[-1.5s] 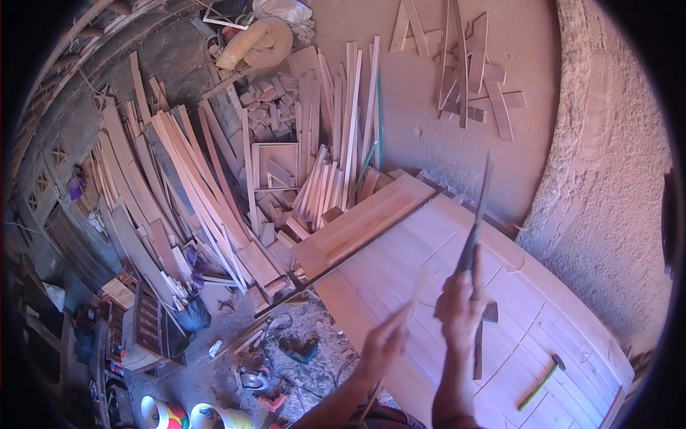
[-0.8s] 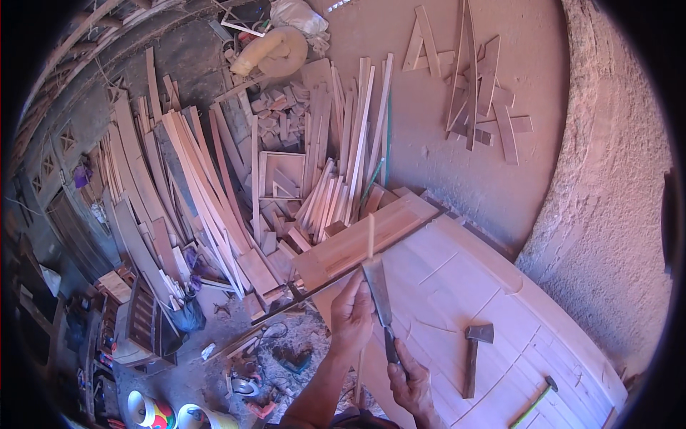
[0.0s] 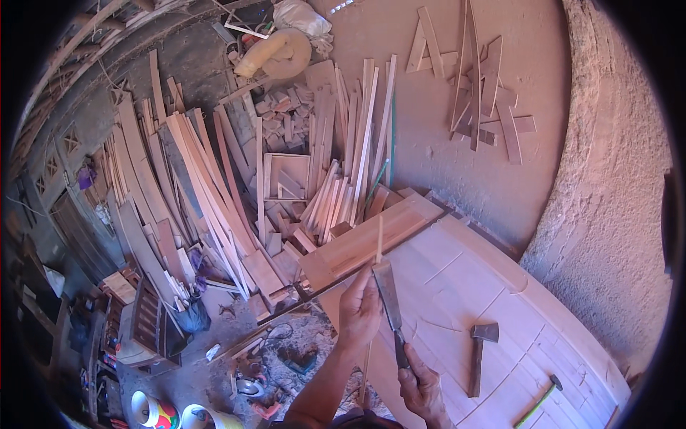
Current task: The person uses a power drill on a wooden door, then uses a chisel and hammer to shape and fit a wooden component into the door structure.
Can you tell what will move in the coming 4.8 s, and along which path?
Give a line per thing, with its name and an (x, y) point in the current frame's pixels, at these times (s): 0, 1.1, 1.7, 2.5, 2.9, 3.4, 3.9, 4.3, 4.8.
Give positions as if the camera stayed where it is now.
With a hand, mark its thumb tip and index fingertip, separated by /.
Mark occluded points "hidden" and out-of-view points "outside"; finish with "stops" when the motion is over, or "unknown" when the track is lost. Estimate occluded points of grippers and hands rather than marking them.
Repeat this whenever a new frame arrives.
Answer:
wide chisel with wooden handle: (398, 332) (389, 336) (414, 314) (389, 331) (409, 316) (396, 321) (428, 288) (385, 329) (394, 319)
thin wooden dowel stick: (373, 309) (366, 316) (365, 318) (369, 322) (367, 326) (375, 335) (371, 339) (365, 327) (366, 318)
left hand: (374, 284)/(374, 259) (365, 289)/(369, 269) (361, 291)/(369, 273) (370, 297)/(373, 276) (360, 294)/(370, 280) (378, 312)/(382, 290) (372, 316)/(379, 301) (365, 295)/(373, 277) (359, 287)/(366, 271)
right hand: (403, 373)/(409, 346) (395, 378)/(402, 349) (414, 357)/(423, 327) (396, 373)/(403, 345) (411, 360)/(419, 331) (398, 366)/(405, 337) (423, 332)/(433, 304) (390, 369)/(396, 342) (400, 359)/(407, 331)

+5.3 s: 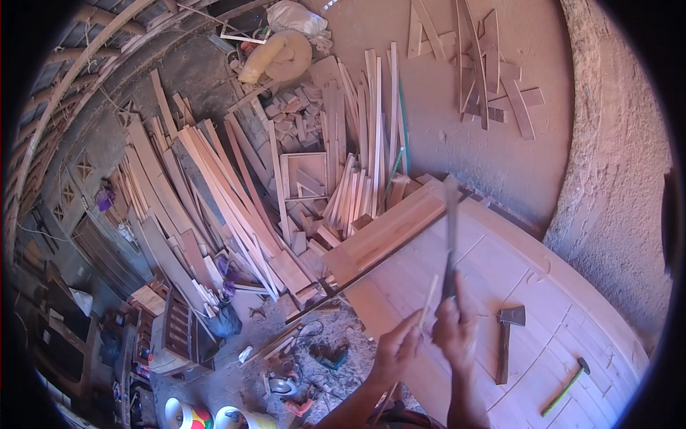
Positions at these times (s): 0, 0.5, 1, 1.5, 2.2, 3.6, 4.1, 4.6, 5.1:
wide chisel with wooden handle: (450, 263) (409, 311) (399, 317) (448, 263) (444, 279) (478, 317) (469, 314) stops
thin wooden dowel stick: (407, 347) (387, 316) (379, 316) (389, 336) (377, 335) (344, 306) (316, 258) (321, 267) (325, 267)
left hand: (420, 330)/(425, 307) (383, 286)/(386, 267) (371, 283)/(375, 264) (388, 313)/(393, 297) (374, 299)/(383, 286) (350, 321)/(348, 321) (339, 260)/(337, 260) (341, 268)/(339, 268) (345, 267)/(343, 267)
right hand: (447, 305)/(456, 276) (417, 349)/(422, 320) (410, 359)/(414, 332) (441, 312)/(451, 285) (445, 318)/(457, 290) (469, 337)/(478, 332) (547, 376)/(561, 368) (548, 394)/(563, 393) (546, 399)/(557, 402)

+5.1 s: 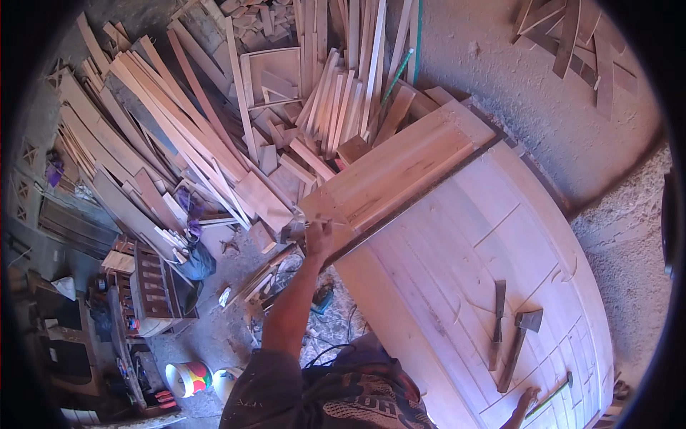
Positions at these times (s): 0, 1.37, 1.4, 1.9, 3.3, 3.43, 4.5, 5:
green-handled hammer: (550, 395) (555, 347) (546, 342) (372, 213) (324, 124) (317, 172) (300, 174) (348, 131)
thin wooden dowel stick: (303, 221) (326, 194) (328, 192) (327, 191) (336, 194) (335, 190) (341, 198) (338, 197)
left hand: (331, 221)/(328, 220) (327, 156)/(336, 173) (326, 157)/(336, 174) (339, 171)/(342, 193) (349, 179)/(350, 195) (347, 177)/(349, 192) (353, 184)/(353, 201) (348, 182)/(348, 201)
right hand: (531, 386)/(539, 389) (538, 354)/(535, 356) (532, 347)/(529, 347) (386, 245)/(388, 215) (336, 190)/(327, 142) (361, 201)/(345, 177) (353, 200)/(332, 164) (341, 188)/(336, 143)

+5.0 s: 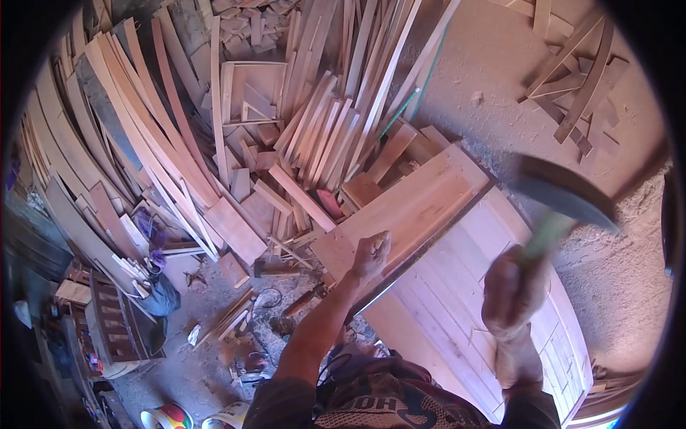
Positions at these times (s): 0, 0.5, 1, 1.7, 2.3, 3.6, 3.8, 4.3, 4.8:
wide chisel with wooden handle: (507, 342) (507, 342) (507, 342) (507, 342) (481, 336) (443, 301) stops
green-handled hammer: (539, 245) (419, 247) (426, 249) (492, 358) (491, 356) (451, 331) (449, 327) (456, 268) (461, 244)
left hand: (388, 233)/(383, 251) (388, 238)/(385, 255) (386, 231)/(383, 243) (352, 326)/(349, 324) (336, 286)/(344, 279) (347, 290)/(358, 288) (354, 311)/(361, 315) (379, 255)/(369, 249) (386, 236)/(384, 256)
right hand: (468, 267)/(479, 229) (440, 281)/(430, 246) (436, 274)/(440, 237) (488, 364)/(495, 357) (476, 360)/(483, 346) (443, 335)/(445, 325) (442, 334)/(445, 325) (459, 293)/(460, 268) (459, 272)/(463, 234)

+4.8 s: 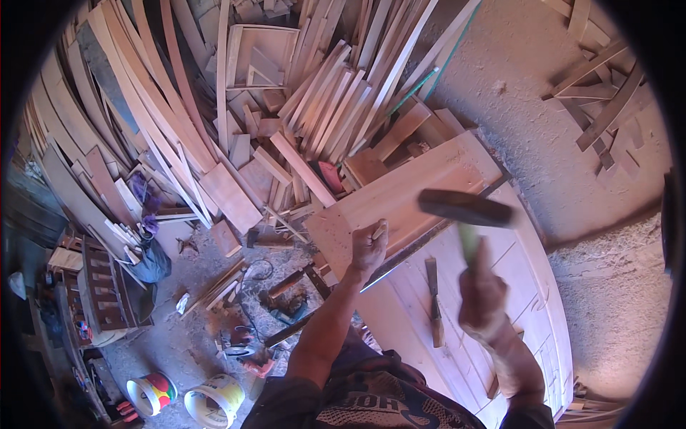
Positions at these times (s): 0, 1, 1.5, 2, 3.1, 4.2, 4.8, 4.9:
wide chisel with wooden handle: (434, 301) (434, 301) (424, 297) (401, 298) (402, 291) (314, 259) (319, 245) (318, 239)
green-handled hammer: (471, 247) (452, 247) (422, 321) (454, 327) (468, 330) (257, 220) (259, 229) (238, 199)
left hand: (384, 222)/(381, 243) (379, 221)/(377, 231) (385, 297)/(387, 281) (409, 309)/(412, 305) (414, 296)/(409, 293) (319, 255)/(314, 253) (327, 240)/(325, 238) (326, 235)/(325, 234)
right hand: (463, 277)/(476, 237) (454, 271)/(460, 235) (419, 332)/(425, 324) (442, 324)/(442, 318) (470, 326)/(479, 315) (288, 226)/(260, 206) (279, 223)/(254, 230) (269, 198)/(243, 196)

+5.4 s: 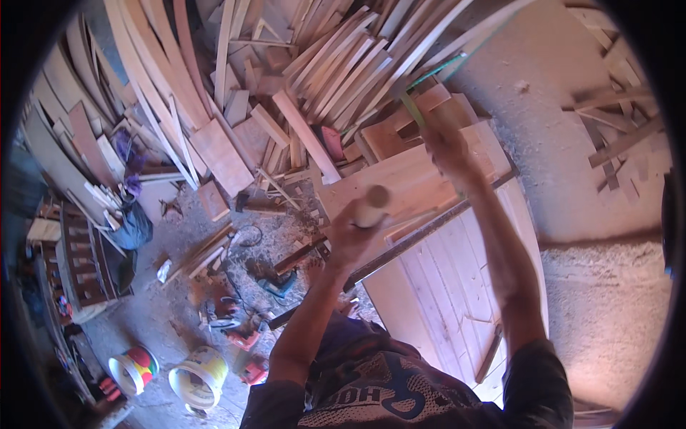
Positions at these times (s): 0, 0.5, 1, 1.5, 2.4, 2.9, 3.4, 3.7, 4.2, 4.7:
wide chisel with wooden handle: (369, 212) (328, 196) (295, 232) (367, 283) (453, 315) (447, 315) (497, 328) (506, 320) (502, 331) (490, 332)
green-handled hammer: (418, 116) (423, 265) (395, 249) (425, 264) (485, 311) stops
thin wooden dowel stick: (416, 218) (367, 212) hidden hidden (476, 266) (504, 301) (519, 300) (532, 297) (524, 300) (525, 314)
left hand: (382, 219)/(377, 209) (348, 185)/(344, 189) (317, 220)/(314, 218) (383, 277)/(378, 258) (464, 303)/(473, 286) (515, 275)/(522, 249) (527, 280)/(534, 251) (536, 279)/(549, 250) (529, 282)/(540, 252) (530, 296)/(542, 277)
right hand: (423, 130)/(417, 113) (420, 272)/(422, 260) (396, 265)/(395, 243) (425, 267)/(430, 255) (456, 309)/(455, 290) (431, 339)/(439, 314) (468, 358)/(508, 323) (485, 345)/(514, 317) (493, 354)/(500, 320) (484, 345)/(506, 311)

